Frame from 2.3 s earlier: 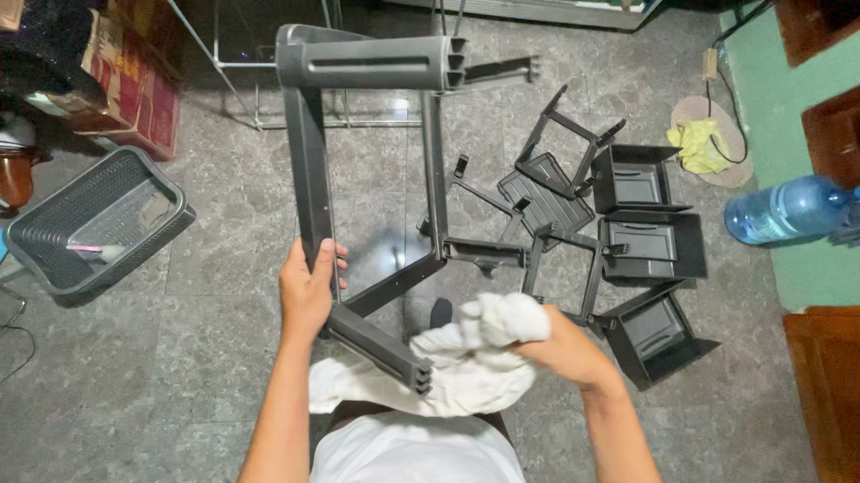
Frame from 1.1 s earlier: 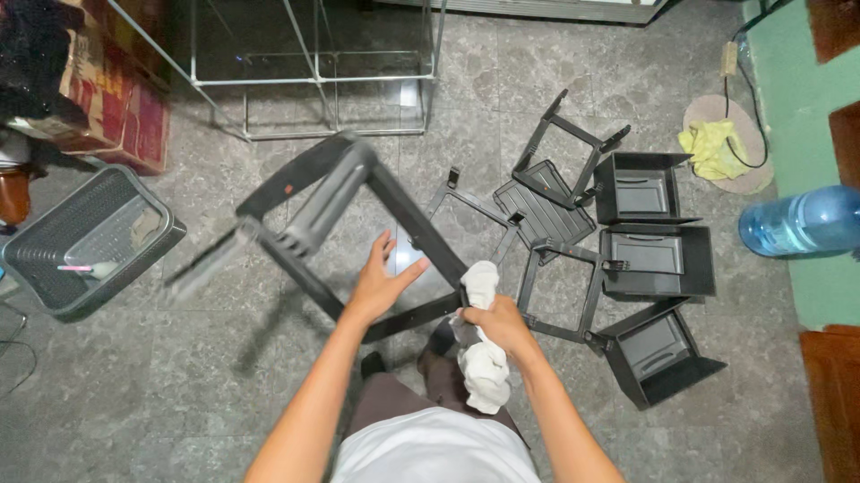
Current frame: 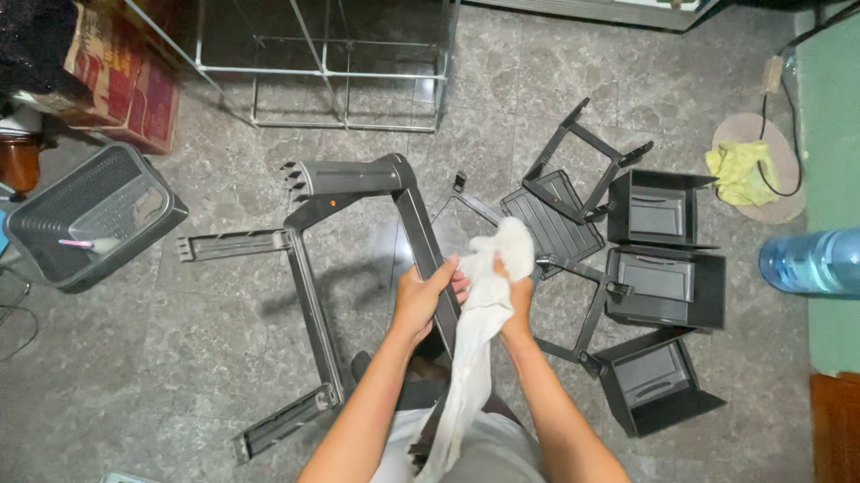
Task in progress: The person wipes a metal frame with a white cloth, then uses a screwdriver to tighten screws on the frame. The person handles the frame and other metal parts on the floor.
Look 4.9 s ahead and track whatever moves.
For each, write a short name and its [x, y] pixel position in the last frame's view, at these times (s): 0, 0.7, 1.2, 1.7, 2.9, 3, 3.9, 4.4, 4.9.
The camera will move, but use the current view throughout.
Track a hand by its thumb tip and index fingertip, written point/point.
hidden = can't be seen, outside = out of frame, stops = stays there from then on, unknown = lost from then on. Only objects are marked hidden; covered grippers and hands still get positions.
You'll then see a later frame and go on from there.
white cloth: [484, 302] [468, 332] [696, 390] [422, 418] [369, 263] [371, 265] [435, 283] [476, 231] [455, 306]
dark gray four-legged frame: [370, 288] [270, 268] [209, 291] [301, 291] [355, 212] [358, 212] [270, 237] stops
dark gray four-legged frame: [466, 232] [466, 232] [466, 232] [466, 232] [466, 232] [466, 232] [466, 232] [440, 171] [424, 200]
left hand: [450, 261]/[450, 267] [359, 247]/[354, 251] [337, 231]/[324, 239] [386, 254]/[376, 256] [368, 286]/[362, 285] [372, 287]/[365, 285] [427, 298]/[430, 293] [437, 301]/[440, 299] [390, 276]/[383, 276]
right hand: [495, 260]/[485, 256] [545, 289]/[534, 278] [822, 419]/[801, 397] [392, 387]/[412, 347] [366, 251]/[368, 244] [368, 251]/[370, 241] [441, 278]/[443, 275] [459, 242]/[468, 229] [457, 315]/[457, 295]

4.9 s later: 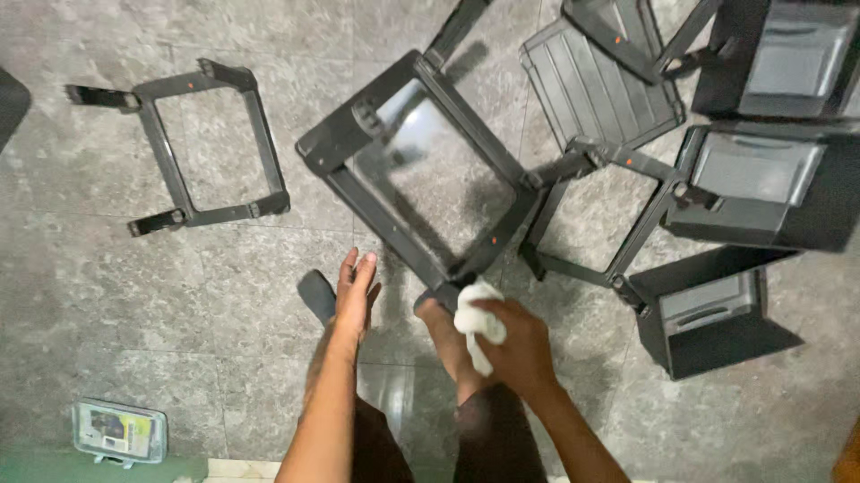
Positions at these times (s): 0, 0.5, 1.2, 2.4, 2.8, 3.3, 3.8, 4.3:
white cloth: [477, 319] [708, 452] outside hidden hidden hidden outside hidden
dark gray four-legged frame: [427, 172] [414, 424] hidden hidden hidden hidden hidden hidden
left hand: [367, 258]/[356, 249] [319, 347]/[376, 329] outside outside unknown
right hand: [480, 334]/[478, 301] [716, 458]/[721, 434] outside unknown

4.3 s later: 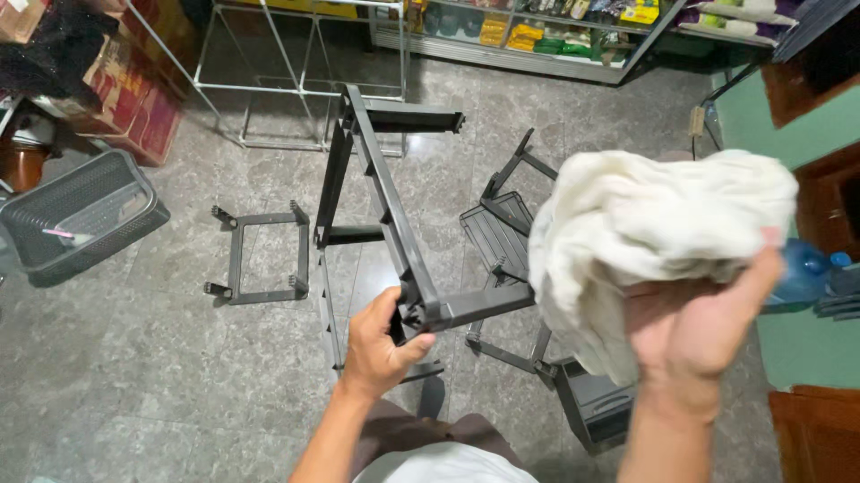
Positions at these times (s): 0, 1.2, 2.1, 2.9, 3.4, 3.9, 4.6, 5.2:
white cloth: [645, 235] [463, 239] [428, 329] [478, 298] [459, 296] [434, 296] [386, 299] [377, 275]
dark gray four-legged frame: [374, 241] [406, 250] [469, 260] [414, 252] [409, 233] [436, 209] [405, 242] [398, 236]
left hand: [440, 335]/[410, 290] [477, 419]/[451, 372] [359, 254]/[408, 260] [352, 278]/[361, 266] [372, 277]/[375, 262] [383, 276]/[408, 265] [387, 315]/[382, 294] [379, 313]/[349, 267]
right hand: [773, 231]/[685, 178] [509, 203]/[466, 217] [434, 346]/[434, 331] [501, 334]/[516, 305] [485, 331]/[488, 309] [454, 350]/[445, 340] [404, 338]/[392, 311] [371, 315]/[369, 272]

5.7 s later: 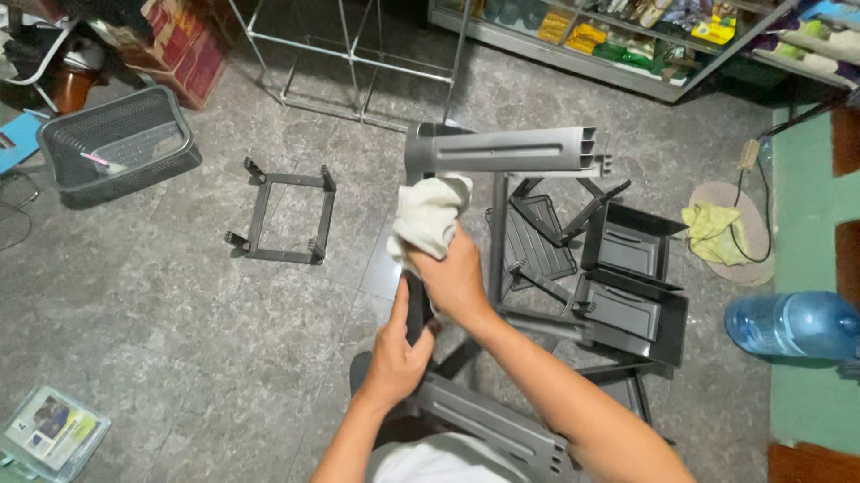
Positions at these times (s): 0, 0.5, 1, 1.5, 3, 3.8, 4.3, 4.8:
white cloth: [427, 217] [448, 214] [425, 279] [423, 323] [540, 301] [559, 313] [555, 335] [570, 317]
dark gray four-legged frame: [464, 262] [462, 279] [444, 234] [361, 216] [477, 250] [485, 267] [468, 238] [496, 220]
left hand: [429, 320]/[403, 272] [437, 326]/[416, 270] [414, 260]/[389, 221] [240, 314]/[298, 279] [494, 296]/[480, 295] [528, 292]/[506, 287] [513, 316]/[480, 301] [540, 369]/[507, 322]
right hand: [408, 241]/[418, 220] [428, 224]/[437, 214] [419, 307]/[418, 286] [436, 345]/[429, 307] [525, 333]/[547, 303] [556, 326]/[580, 307] [548, 355]/[562, 322] [547, 314]/[549, 303]

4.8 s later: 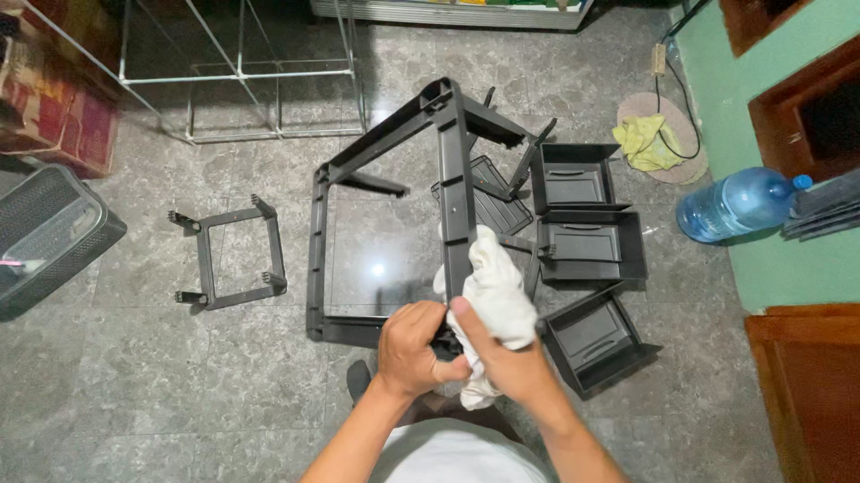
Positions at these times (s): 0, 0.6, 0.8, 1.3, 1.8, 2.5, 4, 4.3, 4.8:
white cloth: [492, 298] [466, 293] [473, 248] [445, 276] [534, 285] [412, 312] [422, 277] [468, 268] [465, 277]
dark gray four-legged frame: [392, 228] [381, 244] [393, 259] [385, 258] [372, 250] [341, 234] [413, 197] [418, 240] [406, 223]
left hand: [473, 359]/[437, 322] [454, 369]/[418, 337] [463, 402]/[426, 363] [387, 303]/[384, 278] [363, 265]/[381, 268] [368, 289]/[387, 286] [419, 304]/[435, 277] [442, 329]/[441, 300] [413, 309]/[409, 278]
right hand: [467, 303]/[471, 290] [433, 292]/[433, 276] [451, 251]/[446, 245] [431, 292]/[431, 278] [495, 319]/[508, 299] [402, 339]/[408, 299] [415, 243]/[411, 235] [464, 176]/[456, 191] [443, 270]/[450, 264]

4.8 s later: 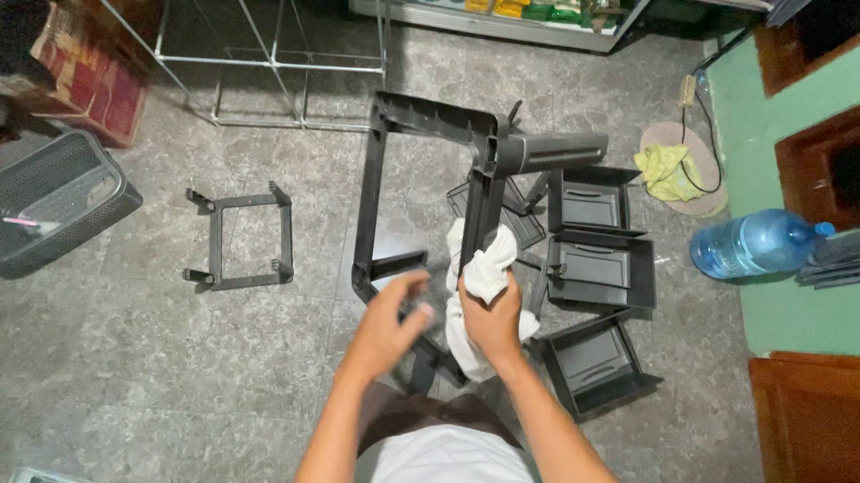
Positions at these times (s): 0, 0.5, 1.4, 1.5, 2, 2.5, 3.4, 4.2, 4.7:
white cloth: [481, 282] [454, 310] [387, 298] [402, 302] [462, 266] [461, 246] [444, 330] [468, 289] [491, 302]
dark gray four-legged frame: [427, 221] [351, 208] [359, 195] [358, 207] [368, 237] [392, 270] [407, 251] [338, 228] [354, 215]
left hand: [427, 309]/[425, 276] [258, 256]/[324, 237] [371, 319]/[387, 292] [379, 321]/[393, 290] [458, 328]/[441, 309] [473, 410]/[438, 367] [342, 251]/[375, 264] [375, 283]/[374, 273] [379, 291]/[375, 266]
right hand: [460, 273]/[468, 267] [439, 356]/[439, 331] [357, 322]/[385, 295] [381, 321]/[401, 294] [469, 283]/[462, 264] [462, 246]/[464, 285] [439, 348]/[450, 326] [476, 290]/[473, 278] [507, 266]/[509, 276]

